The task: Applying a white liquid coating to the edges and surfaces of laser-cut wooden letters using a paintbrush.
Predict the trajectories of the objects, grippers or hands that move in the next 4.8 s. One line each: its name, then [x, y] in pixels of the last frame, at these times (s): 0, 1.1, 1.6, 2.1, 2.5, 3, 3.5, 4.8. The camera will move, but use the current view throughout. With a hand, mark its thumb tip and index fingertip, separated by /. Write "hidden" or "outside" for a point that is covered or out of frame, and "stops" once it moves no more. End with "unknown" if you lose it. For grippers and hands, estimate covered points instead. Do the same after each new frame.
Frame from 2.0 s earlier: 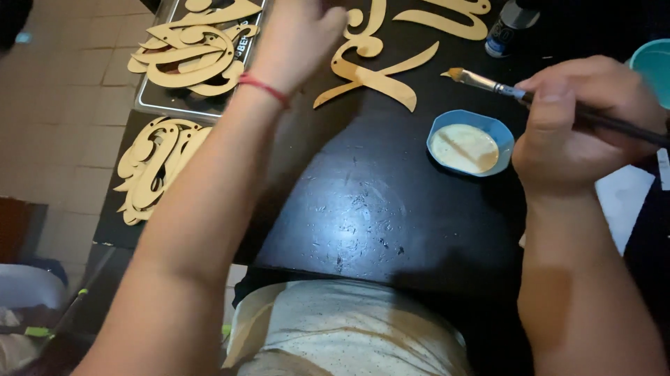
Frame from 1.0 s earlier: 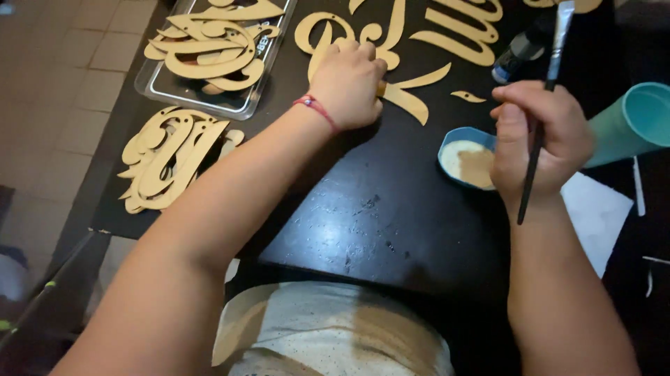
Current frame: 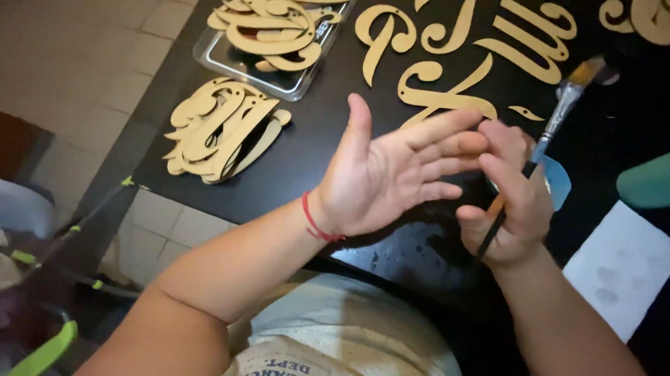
black-handled paintbrush: [532, 162] [489, 181] [491, 181] [506, 179] [546, 173] [550, 188] [664, 169] [623, 159]
wooden script letter D: [264, 28] [280, 30] [281, 24] [348, 80] [447, 135] [459, 123] [524, 126] [548, 92]
left hand: [358, 100]/[471, 122] [243, 61]/[248, 46] [264, 47]/[249, 45] [310, 19]/[325, 16] [425, 92]/[456, 58] [401, 66]/[414, 58] [434, 141]/[434, 160] [445, 146]/[432, 151]
right hand: [466, 216]/[481, 159] [449, 196]/[449, 177] [450, 193]/[448, 177] [464, 184]/[463, 152] [506, 143]/[507, 121] [500, 155]/[519, 134] [603, 143]/[585, 148] [594, 120]/[594, 103]

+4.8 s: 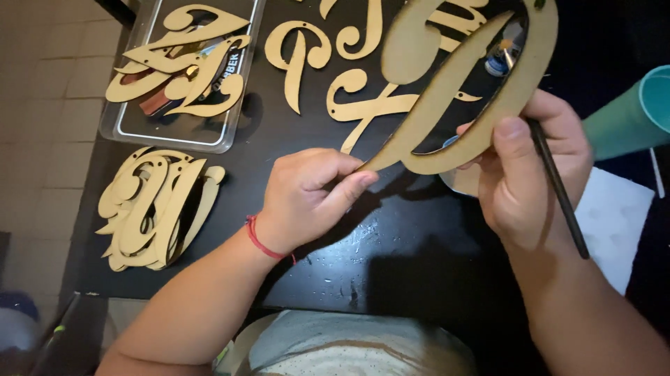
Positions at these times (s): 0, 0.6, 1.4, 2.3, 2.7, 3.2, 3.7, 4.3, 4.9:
black-handled paintbrush: [544, 151] [446, 199] [474, 183] [541, 151] [537, 148] [522, 142] [528, 146] [527, 147] [523, 153]
wooden script letter D: [461, 84] [352, 174] [382, 148] [466, 80] [466, 79] [447, 86] [464, 83] [474, 79] [464, 79]
left hand: [371, 176]/[361, 182] [378, 185]/[377, 169] [389, 207]/[392, 197] [368, 172]/[348, 170] [367, 175]/[350, 182] [375, 201]/[352, 194] [372, 187]/[350, 180] [363, 161]/[347, 157] [366, 163]/[342, 168]
right hand: [503, 120]/[501, 95] [400, 183]/[389, 165] [426, 164]/[420, 146] [502, 121]/[504, 97] [498, 121]/[500, 99] [481, 116]/[478, 95] [493, 122]/[489, 96] [493, 128]/[495, 110] [486, 130]/[490, 112]

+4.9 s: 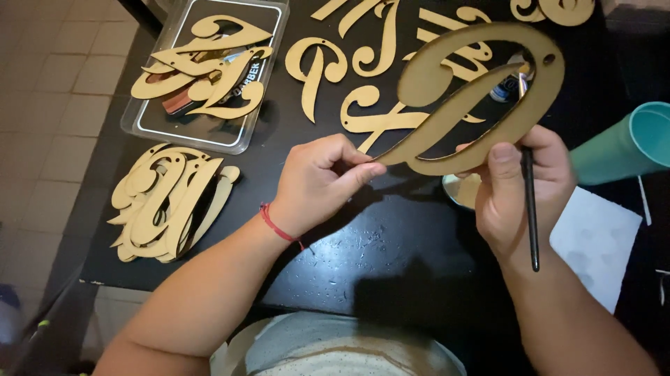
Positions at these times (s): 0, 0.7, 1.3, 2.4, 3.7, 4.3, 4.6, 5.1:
black-handled paintbrush: [528, 167] [505, 172] [502, 176] [482, 177] hidden [570, 181] [554, 190] [572, 196]
wooden script letter D: [476, 99] [444, 122] [399, 54] [360, 45] [381, 191] [374, 213] [376, 219] [379, 222]
left hand: [380, 170]/[358, 173] [375, 160]/[371, 167] [332, 120]/[340, 133] [344, 132]/[353, 142] [374, 162]/[386, 141] [376, 170]/[364, 173] [382, 177]/[372, 179] [375, 170]/[362, 181]
right hand: [496, 145]/[498, 130] [470, 166]/[463, 144] [468, 158]/[461, 150] [448, 173]/[447, 162] [637, 140]/[569, 143] [543, 180]/[535, 178] [534, 190]/[523, 189] [567, 192]/[569, 192]

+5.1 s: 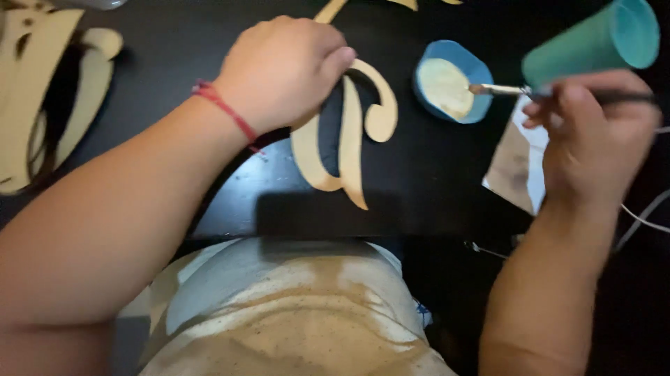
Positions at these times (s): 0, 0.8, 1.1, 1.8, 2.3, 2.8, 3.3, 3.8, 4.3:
black-handled paintbrush: [560, 93] [444, 215] [449, 192] [464, 187] [459, 195] [475, 181] [476, 180] [481, 166] [466, 172]
wooden script letter D: [345, 127] [350, 126] [353, 123] [350, 130] [351, 132] [352, 142] stops
left hand: [346, 54]/[324, 71] [358, 52]/[340, 60] [361, 52]/[354, 56] [359, 56]/[347, 63] [362, 60]/[340, 71] [363, 63]/[340, 74] [366, 69]/[350, 78] [368, 68]/[346, 76] [365, 69]/[348, 82]
right hand: [557, 88]/[557, 88] [407, 187]/[406, 191] [410, 167]/[409, 168] [399, 158]/[396, 156] [396, 175]/[392, 175] [414, 150]/[406, 147] [415, 144]/[410, 143] [423, 130]/[423, 133] [417, 137]/[419, 132]

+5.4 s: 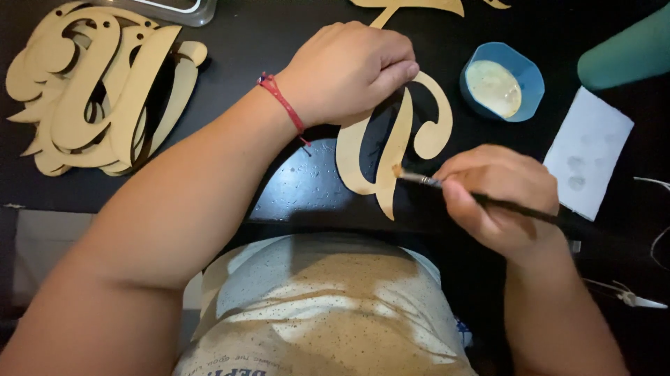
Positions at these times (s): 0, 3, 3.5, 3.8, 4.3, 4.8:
black-handled paintbrush: [497, 204] [488, 238] [481, 236] [486, 203] [486, 205] [486, 197]
right hand: [447, 177]/[448, 194] [422, 222]/[435, 238] [420, 218]/[430, 233] [429, 179]/[433, 193] [435, 176]/[436, 192] [441, 181]/[429, 192]

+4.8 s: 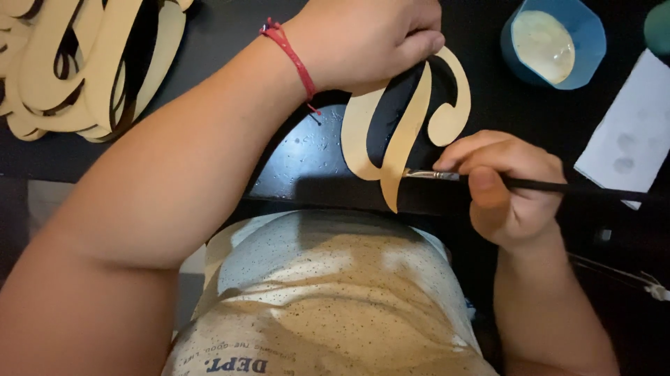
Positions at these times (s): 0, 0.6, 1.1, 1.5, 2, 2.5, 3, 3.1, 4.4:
black-handled paintbrush: [529, 184] [531, 167] [530, 172] [511, 183] [499, 198] [528, 152] [553, 159] [579, 120] outside
wooden script letter D: [409, 121] [409, 119] [411, 115] [408, 116] [408, 116] [411, 118] [410, 121] [411, 121] [404, 89]
left hand: [437, 39]/[413, 50] [438, 37]/[420, 48] [440, 35]/[423, 48] [442, 33]/[423, 47] [441, 32]/[420, 43] [447, 32]/[420, 45] [450, 33]/[422, 41] [449, 32]/[423, 40] [428, 1]/[408, 24]
right hand: [475, 163]/[456, 175] [505, 151]/[499, 150] [464, 138]/[467, 141] [441, 158]/[433, 159] [418, 177]/[419, 186] [447, 127]/[448, 135] [455, 142]/[458, 152] [485, 87]/[492, 95] [633, 37]/[637, 38]

